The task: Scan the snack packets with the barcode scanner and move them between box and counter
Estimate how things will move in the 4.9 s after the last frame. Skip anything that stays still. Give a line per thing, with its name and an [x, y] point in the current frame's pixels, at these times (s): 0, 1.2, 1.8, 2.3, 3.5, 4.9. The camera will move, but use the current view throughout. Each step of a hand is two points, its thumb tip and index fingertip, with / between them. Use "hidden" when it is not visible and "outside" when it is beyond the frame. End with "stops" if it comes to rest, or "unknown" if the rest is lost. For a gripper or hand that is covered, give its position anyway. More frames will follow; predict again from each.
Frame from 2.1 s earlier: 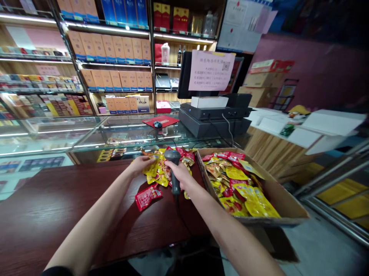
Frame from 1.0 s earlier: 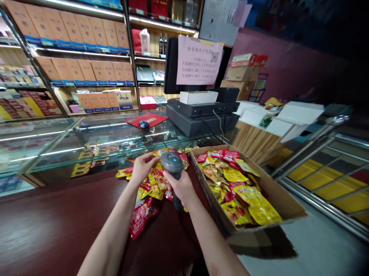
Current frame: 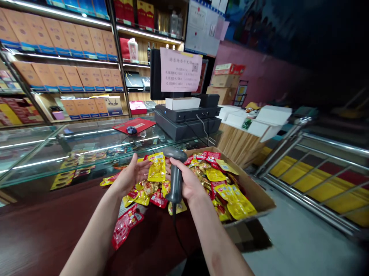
dark grey barcode scanner: [176, 175] [181, 184] [149, 214] [164, 179] [161, 184] [250, 167]
yellow snack packet: [157, 167] [205, 157] stops
red snack packet: [127, 225] [127, 225] [127, 229] [148, 173] [147, 168] [226, 162]
left hand: [139, 154]/[154, 162] [130, 157]/[149, 168] [131, 223]/[135, 204] [150, 175]/[150, 171] [150, 169]/[149, 165] [209, 135]/[225, 155]
right hand: [170, 159]/[168, 162] [176, 170]/[173, 174] [144, 200]/[143, 205] [159, 168]/[158, 167] [151, 181]/[154, 190] [244, 153]/[243, 156]

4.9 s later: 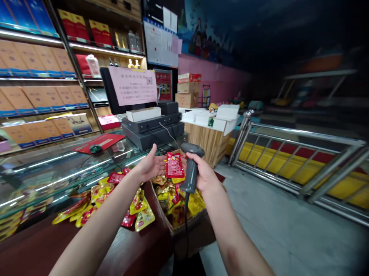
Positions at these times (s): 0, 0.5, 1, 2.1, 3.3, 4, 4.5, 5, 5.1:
dark grey barcode scanner: [191, 165] [172, 174] [121, 200] [126, 206] [108, 219] [119, 211] [145, 200] [193, 167] [194, 168]
red snack packet: [175, 165] [187, 179] [199, 193] stops
red snack packet: hidden hidden [102, 199] [120, 200] [109, 194] [118, 200] [135, 198] [173, 183] [173, 183]
left hand: [156, 143]/[175, 158] [129, 152]/[149, 164] [63, 188]/[95, 189] [117, 201]/[112, 190] [106, 202]/[105, 193] [110, 205]/[110, 194] [105, 182]/[125, 191] [155, 150]/[168, 162] [152, 151]/[165, 163]
right hand: [186, 154]/[185, 156] [167, 162]/[165, 164] [113, 189]/[112, 192] [118, 197]/[120, 197] [94, 222]/[99, 230] [107, 211]/[112, 204] [136, 187]/[136, 187] [186, 157]/[184, 157] [185, 158]/[184, 158]

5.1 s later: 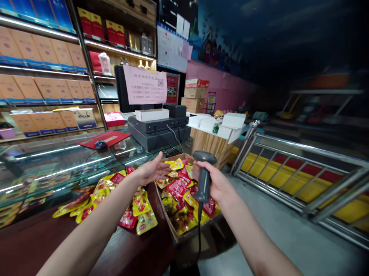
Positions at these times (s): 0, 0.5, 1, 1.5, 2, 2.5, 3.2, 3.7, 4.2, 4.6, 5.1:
dark grey barcode scanner: [204, 174] [148, 190] [131, 193] [136, 194] [133, 194] [124, 203] [123, 203] [133, 199] [186, 179] [201, 180] [138, 192]
red snack packet: hidden [123, 180] [123, 180] [120, 191] [121, 191] [119, 191] [118, 192] [125, 194] [166, 168] [186, 182] [186, 182]
left hand: [161, 152]/[173, 166] [101, 163]/[113, 173] [107, 163]/[114, 172] [119, 191]/[119, 191] [120, 191]/[122, 187] [121, 190]/[121, 186] [120, 190]/[121, 188] [120, 185]/[125, 187] [163, 159]/[166, 164] [168, 155]/[172, 157] [93, 175]/[102, 174]
right hand: [196, 163]/[194, 162] [141, 178]/[141, 179] [129, 177]/[130, 180] [132, 179]/[135, 180] [122, 191]/[126, 185] [112, 200]/[118, 208] [111, 201]/[117, 210] [123, 195]/[127, 189] [180, 170]/[180, 166] [194, 171]/[195, 166] [129, 185]/[132, 181]

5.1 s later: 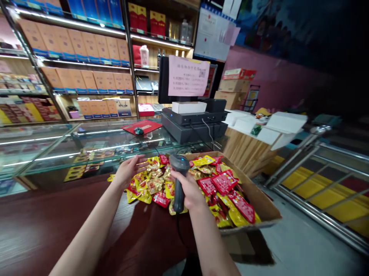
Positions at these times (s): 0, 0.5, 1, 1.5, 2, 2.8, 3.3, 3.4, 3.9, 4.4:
dark grey barcode scanner: [179, 179] [154, 178] [152, 179] [153, 182] [163, 192] [163, 192] [174, 193] [178, 195] [247, 172] [244, 167]
yellow snack packet: hidden [139, 170] [137, 175] [141, 179] [151, 180] [152, 177] [158, 186] [160, 187] [204, 159] [206, 162]
left hand: [140, 156]/[146, 156] [132, 168]/[133, 170] [134, 170]/[136, 174] [140, 173]/[139, 173] [148, 176]/[145, 175] [150, 177]/[147, 176] [154, 180]/[152, 178] [155, 180]/[155, 178] [211, 153]/[213, 155] [200, 149]/[196, 150]
right hand: [172, 171]/[173, 168] [146, 172]/[148, 171] [143, 173]/[142, 172] [145, 179]/[146, 176] [153, 189]/[155, 198] [154, 188]/[156, 198] [166, 188]/[167, 185] [171, 188]/[171, 185] [236, 159]/[229, 156] [235, 156]/[232, 156]

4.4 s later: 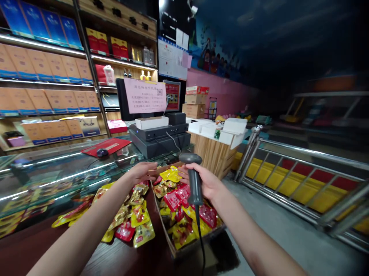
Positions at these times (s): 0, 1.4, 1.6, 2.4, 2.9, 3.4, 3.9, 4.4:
dark grey barcode scanner: [193, 176] [123, 218] [123, 216] [108, 232] [107, 235] [118, 221] [165, 211] [211, 216]
gold foil snack packet: hidden [121, 210] [118, 210] [103, 206] [104, 206] [108, 208] [146, 206] [184, 221]
left hand: [158, 164]/[157, 165] [118, 211]/[117, 204] [117, 209]/[113, 209] [93, 200]/[95, 199] [95, 202]/[98, 197] [102, 205]/[104, 203] [124, 184]/[140, 191] [166, 182]/[178, 188]
right hand: [185, 167]/[183, 167] [115, 209]/[118, 207] [116, 207]/[119, 207] [95, 232]/[101, 235] [94, 234]/[100, 235] [106, 220]/[110, 214] [155, 203]/[156, 197] [201, 204]/[200, 197]

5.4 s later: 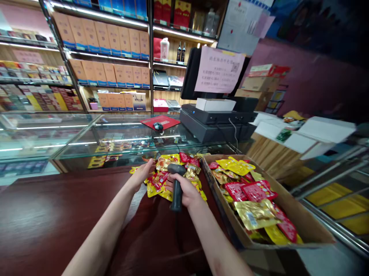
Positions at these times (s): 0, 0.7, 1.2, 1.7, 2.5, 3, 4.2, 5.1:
dark grey barcode scanner: [176, 185] [175, 183] [181, 189] [182, 189] [240, 193] [292, 197] hidden [177, 193]
red snack packet: [158, 180] [160, 174] [166, 176] [167, 173] [175, 181] [245, 179] [247, 185] [247, 185]
yellow snack packet: [155, 189] [155, 189] [155, 189] [155, 189] [155, 189] [155, 189] [155, 189] [157, 179]
left hand: [153, 159]/[157, 163] [165, 175]/[165, 171] [167, 176]/[167, 171] [171, 176]/[168, 171] [165, 164]/[180, 175] [225, 143]/[248, 174] [134, 172]/[152, 186] [160, 175]/[160, 170]
right hand: [170, 176]/[170, 176] [170, 175]/[169, 173] [172, 182]/[172, 183] [173, 183]/[174, 189] unknown

